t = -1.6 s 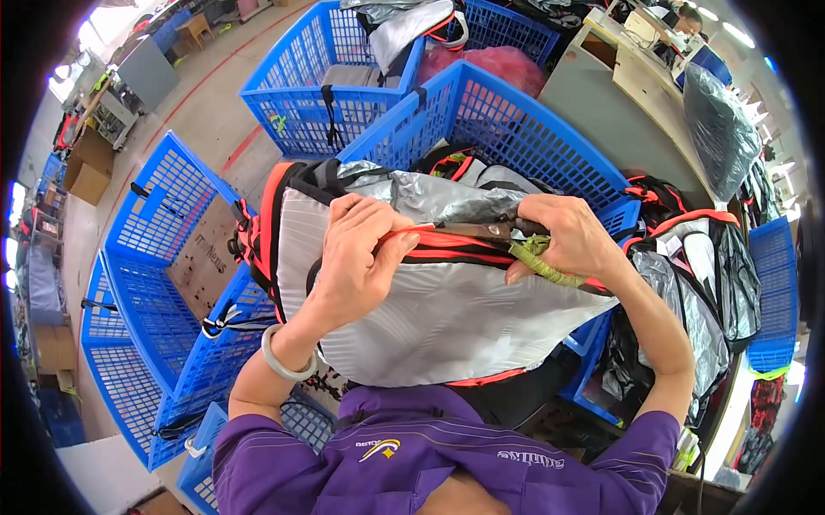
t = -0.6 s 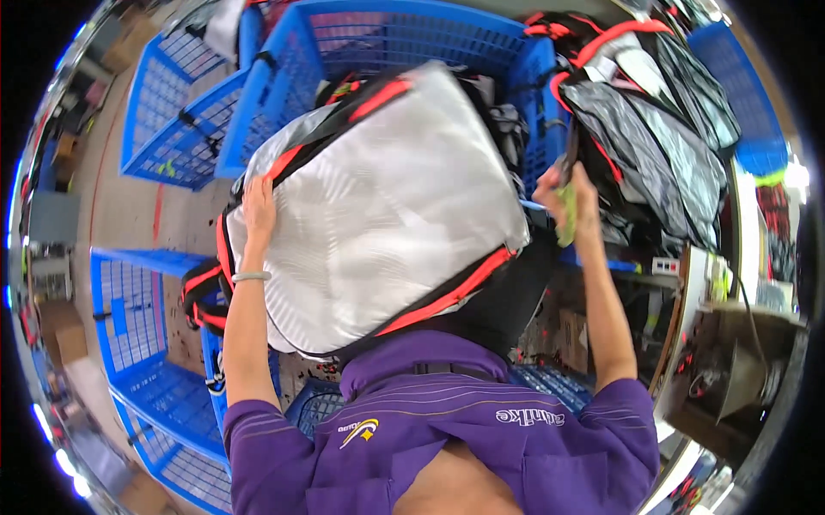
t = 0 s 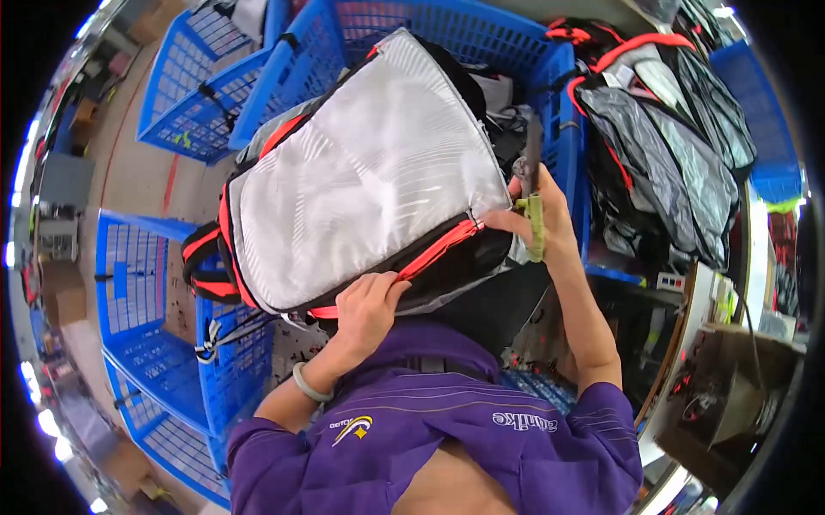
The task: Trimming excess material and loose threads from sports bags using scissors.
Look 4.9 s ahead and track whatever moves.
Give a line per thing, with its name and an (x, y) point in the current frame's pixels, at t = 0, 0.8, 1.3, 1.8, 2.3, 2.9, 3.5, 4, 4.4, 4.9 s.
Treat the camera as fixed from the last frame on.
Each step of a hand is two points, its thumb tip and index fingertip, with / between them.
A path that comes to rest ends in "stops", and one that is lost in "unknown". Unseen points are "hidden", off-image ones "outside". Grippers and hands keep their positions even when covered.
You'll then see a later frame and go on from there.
scissors with green-wrapped handle: (532, 187) (535, 125) (513, 97) (419, 140) (410, 145) (338, 182) (294, 208) (312, 187) (340, 196) (347, 196)
silver and black sports bag with orange trim: (367, 187) (368, 215) (371, 214) (367, 218) stops
left hand: (408, 287)/(396, 279) (327, 234)/(316, 235) (326, 230)/(314, 228) (322, 227)/(305, 229) (319, 223)/(299, 230) (309, 265)/(299, 258) (293, 264)/(276, 268) (285, 251)/(256, 252) (283, 253)/(245, 250) (276, 273)/(238, 254)
right hand: (484, 222)/(518, 192) (465, 135)/(502, 131) (462, 114)/(489, 109) (438, 181)/(416, 109) (439, 189)/(429, 126) (342, 242)/(328, 202) (298, 246)/(296, 216) (317, 225)/(313, 176) (358, 226)/(345, 177) (362, 227)/(369, 184)

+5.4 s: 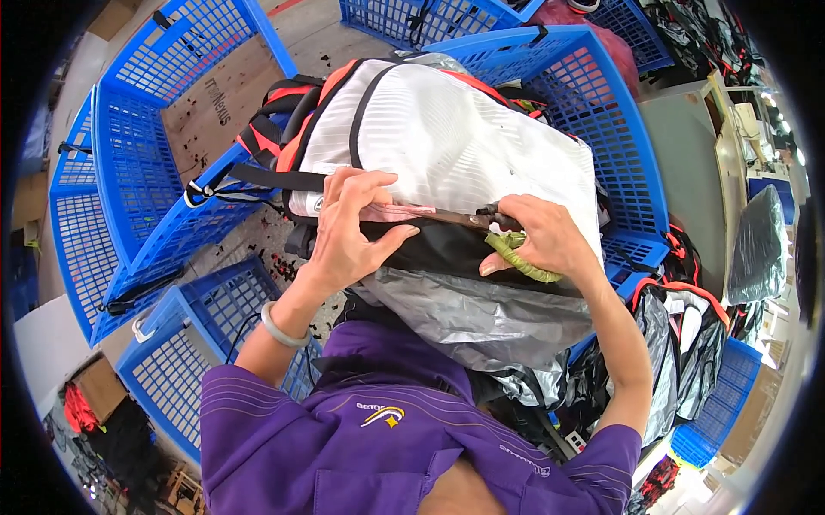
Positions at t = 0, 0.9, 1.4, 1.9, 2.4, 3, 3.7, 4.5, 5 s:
scissors with green-wrapped handle: (495, 227) (620, 247) (662, 399) (662, 486) (637, 252) (599, 238) (601, 262) (765, 382) hidden
silver and black sports bag with orange trim: (436, 212) (448, 178) (767, 279) (659, 365) stops
silver and black sports bag with orange trim: hidden (616, 267) (616, 267) (616, 267) (616, 267) (525, 230) (578, 224) (734, 291) (697, 447)
left hand: (409, 229)/(394, 179) (371, 195)/(400, 172) unknown
right hand: (482, 271)/(512, 227) (609, 237)/(618, 243) unknown

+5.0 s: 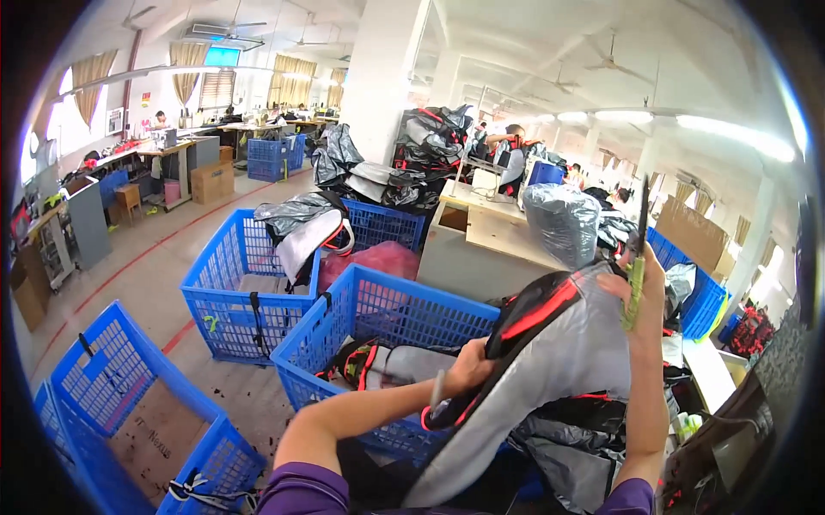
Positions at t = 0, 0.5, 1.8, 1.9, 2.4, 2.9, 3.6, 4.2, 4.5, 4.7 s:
scissors with green-wrapped handle: (638, 255) (632, 349) (524, 371) (523, 373) (506, 364) (501, 362) (464, 348) (372, 339) (368, 340) (364, 336)
silver and black sports bag with orange trim: (541, 360) (468, 390) (450, 405) (449, 404) (435, 409) (419, 409) (405, 428) (380, 409) (371, 415) (366, 407)
left hand: (509, 360)/(514, 338) (469, 320)/(453, 300) (428, 366)/(413, 376) (428, 363)/(421, 372) (429, 368)/(420, 377) (423, 368)/(410, 379) (345, 369)/(345, 366) (370, 380)/(365, 375) (346, 379)/(345, 376) (348, 378)/(351, 378)
right hand: (607, 279)/(630, 256) (600, 355)/(610, 358) (528, 394)/(535, 362) (528, 394)/(537, 364) (508, 393)/(518, 359) (501, 386)/(519, 359) (461, 367)/(473, 350) (378, 370)/(380, 354) (370, 368)/(376, 351) (358, 366)/(369, 347)

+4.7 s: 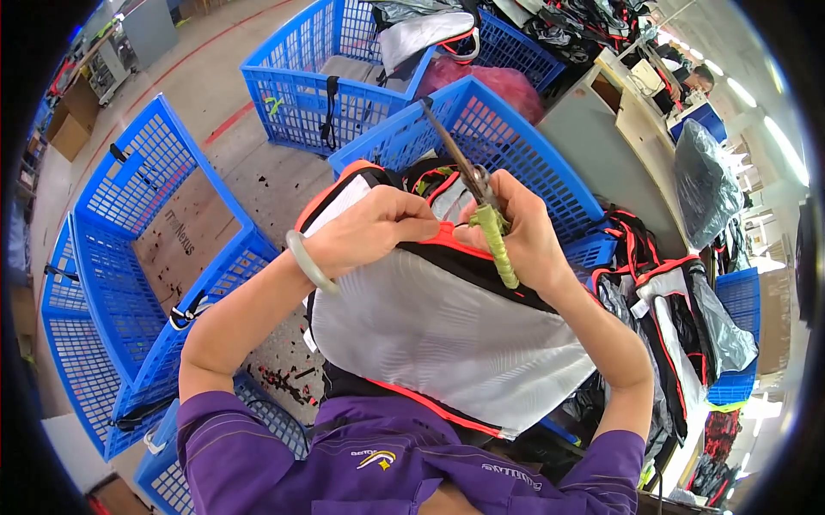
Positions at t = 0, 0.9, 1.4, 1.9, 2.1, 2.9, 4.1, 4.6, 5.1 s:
scissors with green-wrapped handle: (482, 193) (511, 255) (507, 256) (507, 259) (505, 258) (548, 396) (707, 423) (598, 343) (586, 329)
silver and black sports bag with orange trim: (445, 315) (444, 310) (442, 311) (443, 309) (443, 310) (456, 311) (558, 446) (473, 362) (468, 352)
left hand: (433, 243)/(435, 242) (415, 268)/(412, 206) (412, 272)/(403, 202) (411, 273)/(399, 198) (413, 274)/(406, 240) (421, 220)/(405, 199) (519, 416)/(529, 398) (474, 336)/(468, 324) (462, 340)/(450, 333)
right hand: (455, 234)/(481, 211) (510, 304)/(529, 249) (507, 305)/(527, 250) (506, 308)/(531, 257) (500, 306)/(529, 253) (542, 379)/(549, 378) (676, 407)/(698, 393) (566, 341)/(581, 344) (581, 357)/(610, 319)

